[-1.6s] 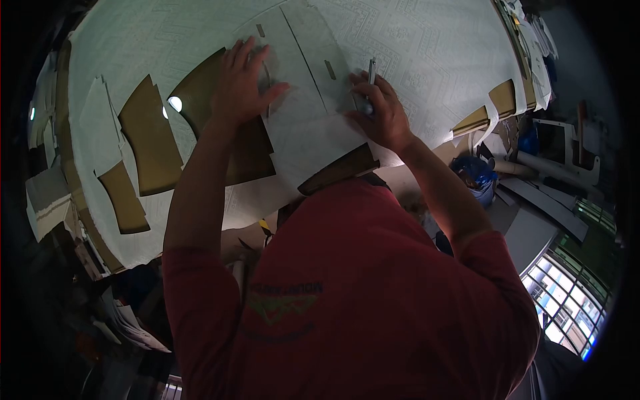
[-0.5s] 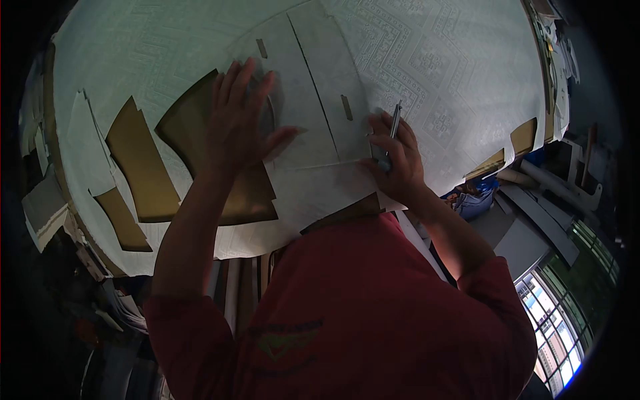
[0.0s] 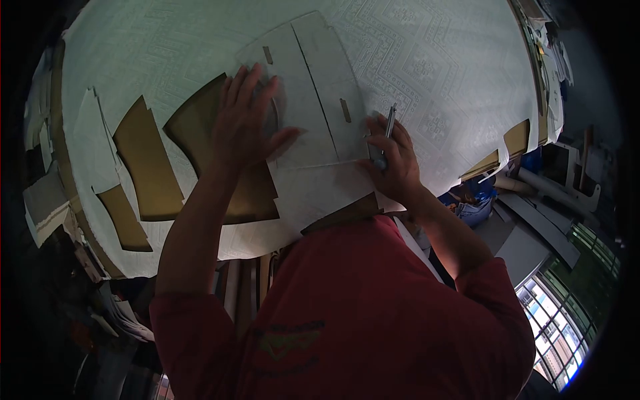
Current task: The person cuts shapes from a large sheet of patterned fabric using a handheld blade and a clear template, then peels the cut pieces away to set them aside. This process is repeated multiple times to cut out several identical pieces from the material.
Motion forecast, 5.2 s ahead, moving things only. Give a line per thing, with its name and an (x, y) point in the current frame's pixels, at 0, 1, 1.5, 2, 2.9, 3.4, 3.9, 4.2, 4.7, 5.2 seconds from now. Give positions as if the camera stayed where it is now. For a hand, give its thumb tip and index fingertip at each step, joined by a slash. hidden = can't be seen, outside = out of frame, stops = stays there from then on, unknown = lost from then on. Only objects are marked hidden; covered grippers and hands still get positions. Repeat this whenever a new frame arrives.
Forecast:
metal cutting blade with grey handle: (387, 136) (385, 140) (384, 140) (377, 143) stops
right hand: (360, 162)/(370, 140) (360, 158)/(369, 141) (358, 161)/(367, 142) (356, 160)/(361, 148) stops

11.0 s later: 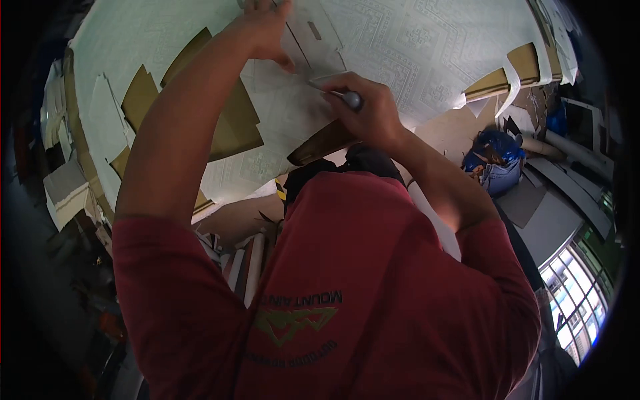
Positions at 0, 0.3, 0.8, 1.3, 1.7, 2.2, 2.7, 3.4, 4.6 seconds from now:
metal cutting blade with grey handle: (336, 94) (370, 90) (366, 77) (357, 72) (377, 44) (373, 36) (368, 37) (370, 48) outside
right hand: (324, 101)/(323, 90) (359, 89)/(366, 82) (354, 75)/(365, 70) (348, 69)/(357, 65) (369, 48)/(371, 40) (367, 46)/(363, 39) (364, 45)/(361, 42) (359, 47)/(366, 42) outside

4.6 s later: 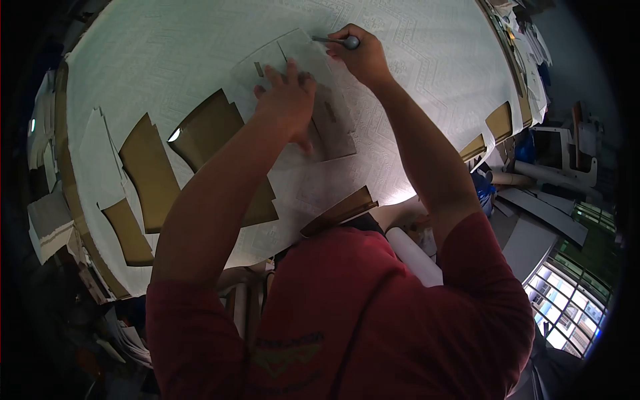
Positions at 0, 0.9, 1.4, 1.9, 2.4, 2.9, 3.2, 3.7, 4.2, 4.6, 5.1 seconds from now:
metal cutting blade with grey handle: (337, 41) (336, 44) (320, 29) (320, 22) (263, 32) (231, 53) (299, 19) (297, 197) (280, 188) (273, 182) (273, 161)
left hand: (303, 146)/(303, 75) (302, 147)/(304, 77) (304, 146)/(306, 73) (302, 148)/(302, 75) (300, 147)/(304, 75) (300, 148)/(305, 76) (301, 148)/(305, 75) (304, 150)/(308, 79) (308, 152)/(309, 76) (307, 150)/(312, 77) (291, 134)/(309, 76)
right hand: (332, 42)/(333, 38) (332, 47)/(332, 41) (309, 31)/(318, 26) (316, 25)/(317, 19) (264, 25)/(259, 23) (223, 62)/(217, 60) (290, 23)/(290, 16) (293, 200)/(296, 190) (271, 186)/(279, 178) (266, 180)/(274, 179) (266, 158)/(275, 159)

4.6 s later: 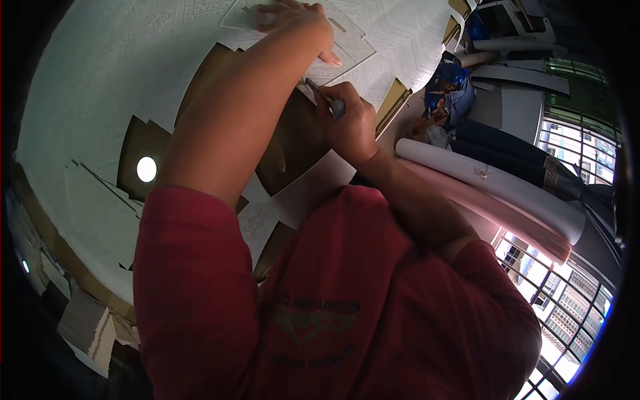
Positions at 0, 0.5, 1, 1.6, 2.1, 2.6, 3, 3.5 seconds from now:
metal cutting blade with grey handle: (325, 97) (316, 77) (309, 61) (252, 20) (291, 88) (419, 125) (419, 66) (425, 5)
clear plastic template: (299, 23) (299, 23) (299, 23) (299, 23) (299, 23) (299, 23) (299, 23) (364, 3)
left hand: (333, 64)/(305, 2) (310, 56)/(300, 4) (284, 33)/(267, 11) (264, 16)/(256, 6) (275, 31)/(253, 12) (325, 64)/(305, 30) (354, 58)/(331, 24) (343, 47)/(309, 35)
right hand: (316, 99)/(325, 93) (307, 77)/(318, 73) (300, 61)/(309, 57) (246, 30)/(245, 21) (290, 100)/(284, 85) (410, 130)/(413, 128) (410, 88)/(412, 74) (418, 33)/(421, 12)

